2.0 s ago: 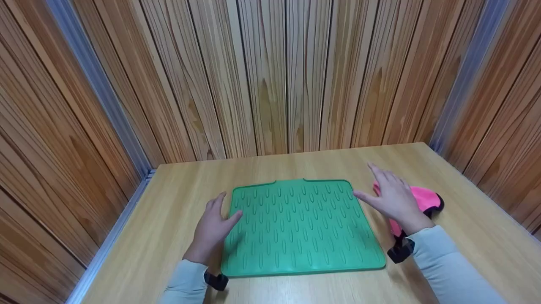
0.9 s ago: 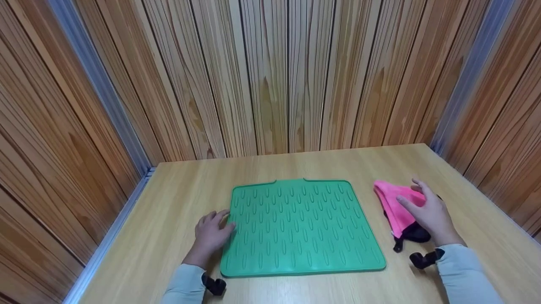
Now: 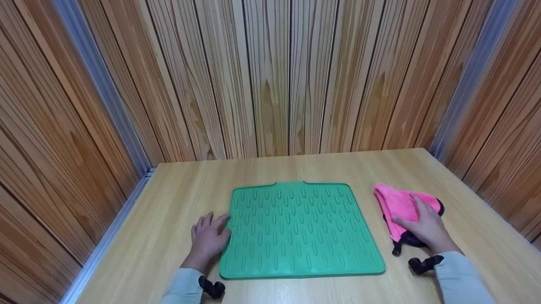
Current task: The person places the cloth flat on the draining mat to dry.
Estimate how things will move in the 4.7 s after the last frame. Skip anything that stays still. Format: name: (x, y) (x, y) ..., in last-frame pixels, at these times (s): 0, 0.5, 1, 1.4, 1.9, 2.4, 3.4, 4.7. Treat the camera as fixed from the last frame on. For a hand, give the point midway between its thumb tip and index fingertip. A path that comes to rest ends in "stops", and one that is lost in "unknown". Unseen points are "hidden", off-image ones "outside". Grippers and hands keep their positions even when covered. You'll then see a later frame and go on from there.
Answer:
pink cloth with black trim: (406, 213) (403, 213) (393, 215) (390, 215) (390, 214) (389, 211) (374, 208) (357, 203)
right hand: (406, 206) (404, 207) (394, 210) (392, 210) (394, 205) (395, 201) (383, 196) (363, 190)

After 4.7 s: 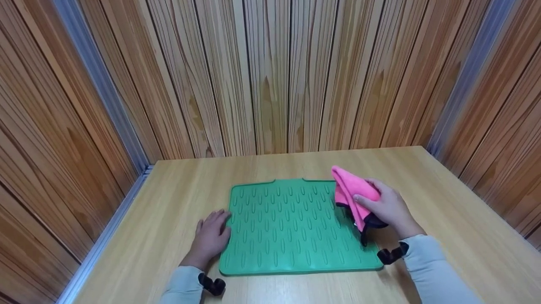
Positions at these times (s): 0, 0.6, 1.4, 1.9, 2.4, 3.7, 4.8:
pink cloth with black trim: (358, 199) (348, 198) (336, 200) (328, 201) (321, 203) (306, 214) (302, 221)
right hand: (362, 187) (352, 187) (340, 188) (332, 189) (325, 191) (309, 202) (304, 211)

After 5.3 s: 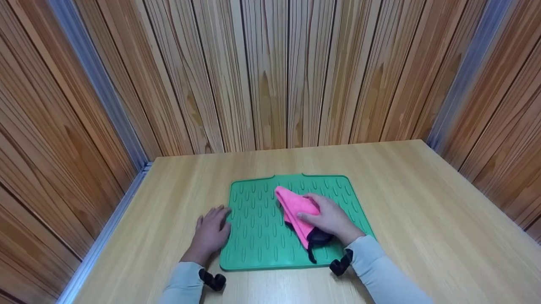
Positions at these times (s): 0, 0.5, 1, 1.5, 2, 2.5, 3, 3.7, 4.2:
left hand: (233, 217) (247, 213) (264, 214) (279, 217) (291, 223) (293, 227) (292, 231) (282, 228) (274, 227)
right hand: (304, 205) (316, 195) (325, 197) (328, 203) (327, 210) (326, 213) (326, 213) (333, 207) (338, 206)

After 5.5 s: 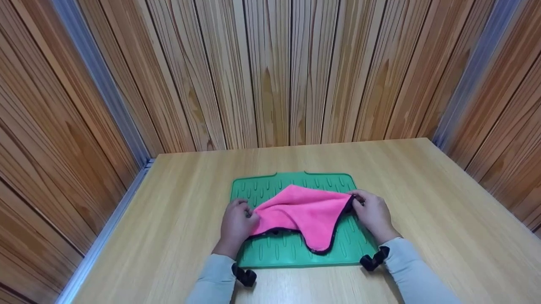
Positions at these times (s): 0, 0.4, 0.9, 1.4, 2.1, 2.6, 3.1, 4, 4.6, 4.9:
left hand: (258, 218) (263, 219) (261, 224) (262, 226) (260, 226) (262, 229) (268, 217) (269, 216) (267, 217) (271, 220)
right hand: (354, 198) (350, 200) (354, 209) (341, 220) (350, 213) (353, 209) (351, 195) (348, 191) (348, 190) (342, 194)

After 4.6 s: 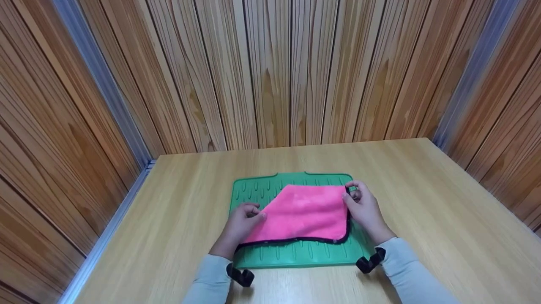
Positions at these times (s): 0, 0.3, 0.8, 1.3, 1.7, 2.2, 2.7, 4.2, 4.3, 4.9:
left hand: (268, 217) (272, 220) (272, 219) (274, 218) (271, 227) (268, 233) (260, 241) (267, 219) (270, 217) (279, 209)
right hand: (348, 191) (342, 194) (340, 197) (337, 198) (338, 210) (346, 209) (346, 210) (354, 189) (353, 188) (343, 190)

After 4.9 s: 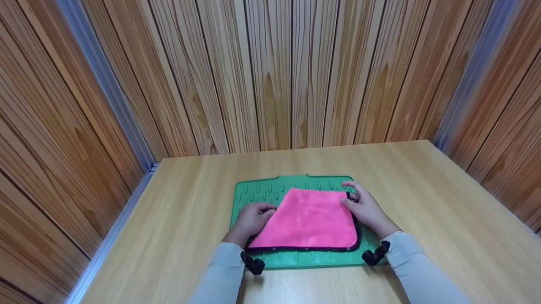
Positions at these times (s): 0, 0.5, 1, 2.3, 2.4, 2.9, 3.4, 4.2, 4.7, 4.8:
left hand: (281, 211) (284, 213) (274, 211) (288, 212) (288, 212) (280, 208) (268, 199) (265, 214) (250, 194) (250, 194)
right hand: (345, 192) (342, 193) (350, 189) (346, 203) (345, 204) (346, 197) (348, 188) (344, 191) (352, 186) (351, 187)

